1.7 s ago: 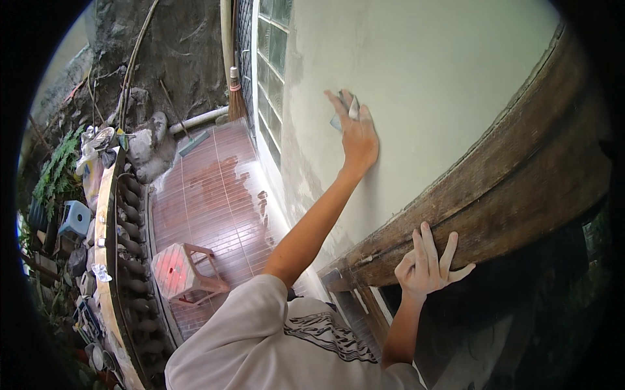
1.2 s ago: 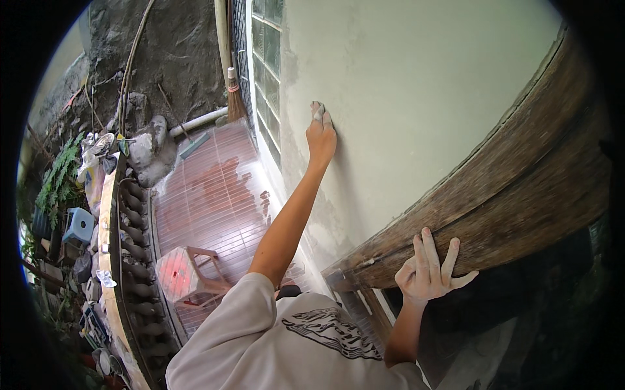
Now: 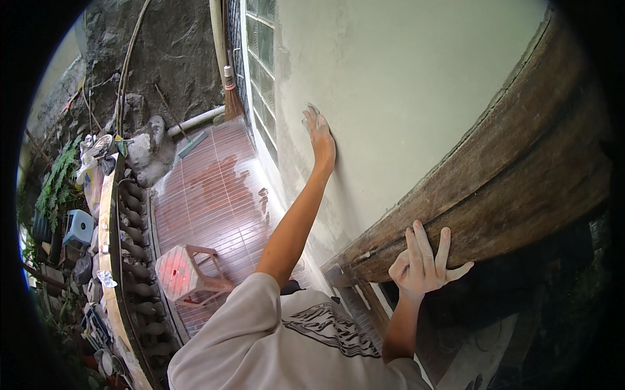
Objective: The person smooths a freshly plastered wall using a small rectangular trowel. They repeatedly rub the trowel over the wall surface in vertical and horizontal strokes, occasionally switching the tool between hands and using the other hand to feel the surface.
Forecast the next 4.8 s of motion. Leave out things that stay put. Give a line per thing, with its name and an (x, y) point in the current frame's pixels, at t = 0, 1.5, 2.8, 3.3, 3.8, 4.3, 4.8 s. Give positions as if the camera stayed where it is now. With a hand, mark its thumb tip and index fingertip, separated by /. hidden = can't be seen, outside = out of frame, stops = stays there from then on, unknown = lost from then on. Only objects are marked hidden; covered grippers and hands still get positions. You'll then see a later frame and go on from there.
small blue-gray sanding pad: (311, 117) (330, 92) (354, 143) (312, 119) (321, 137) (352, 197) (328, 163)
left hand: (321, 115)/(307, 107) (346, 101)/(332, 81) (368, 164)/(355, 137) (323, 118)/(311, 106) (332, 142)/(320, 129) (368, 214)/(360, 190) (333, 161)/(325, 152)

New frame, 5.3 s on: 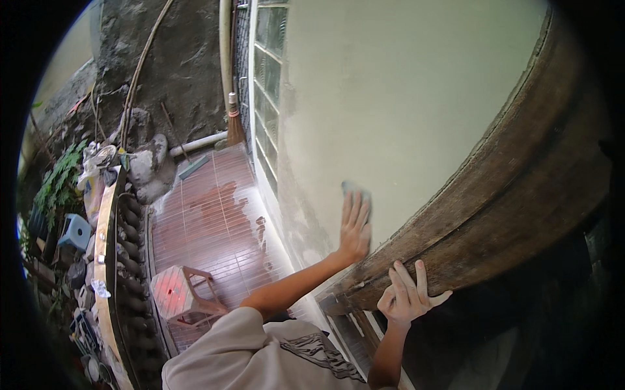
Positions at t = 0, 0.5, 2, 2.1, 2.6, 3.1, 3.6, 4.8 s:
small blue-gray sanding pad: (354, 195) (332, 72) (308, 201) (332, 211) (377, 154) (382, 150) (373, 159) (397, 39)
left hand: (367, 223)/(368, 196) (338, 104)/(335, 80) (322, 193)/(325, 198) (330, 172)/(344, 164) (363, 58)/(381, 41) unknown
right hand: (401, 285)/(392, 269) (377, 295)/(371, 283) (300, 198)/(319, 197) (320, 213)/(336, 215) (367, 168)/(379, 132) (363, 155)/(382, 132) (357, 163)/(373, 140) (373, 61)/(380, 29)

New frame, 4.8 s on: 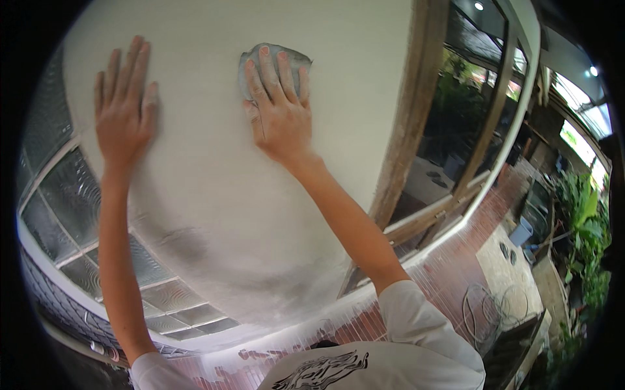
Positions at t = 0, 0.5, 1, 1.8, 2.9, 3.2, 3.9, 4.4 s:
small blue-gray sanding pad: (274, 71) (214, 47) (214, 81) (218, 6) (116, 112) (101, 133) (160, 106) (225, 49)
left hand: (149, 83)/(151, 44) (150, 102)/(141, 63) (151, 123)/(139, 85) (179, 208)/(166, 182) (210, 267)/(196, 252) (215, 265)/(196, 253) (177, 201)/(159, 172) (135, 67)/(128, 29)
right hand: (248, 110)/(245, 70) (195, 86)/(178, 50) (213, 110)/(189, 80) (191, 39)/outside (130, 138)/(98, 134) (113, 155)/(87, 150) (167, 137)/(134, 120) (207, 88)/(186, 55)

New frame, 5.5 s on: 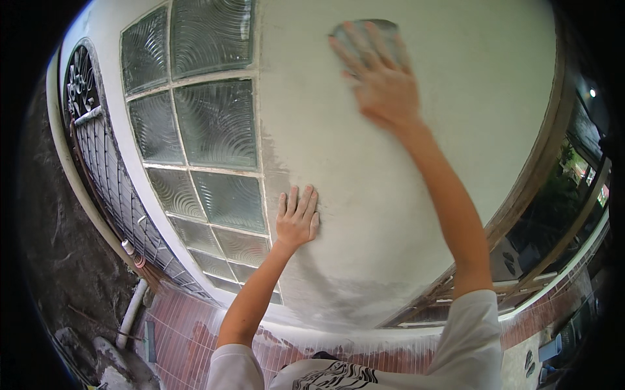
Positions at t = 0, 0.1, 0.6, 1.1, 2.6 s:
small blue-gray sanding pad: (367, 46) (312, 55) (436, 103) (377, 182) (383, 186)
left hand: (314, 213)/(315, 191) (314, 215)/(313, 193) (300, 233)/(294, 214) (296, 233)/(290, 215) (309, 95)/(309, 60)
right hand: (350, 75)/(328, 45) (307, 89)/(279, 65) (412, 120)/(412, 85) (372, 196)/(354, 175) (359, 199)/(374, 170)

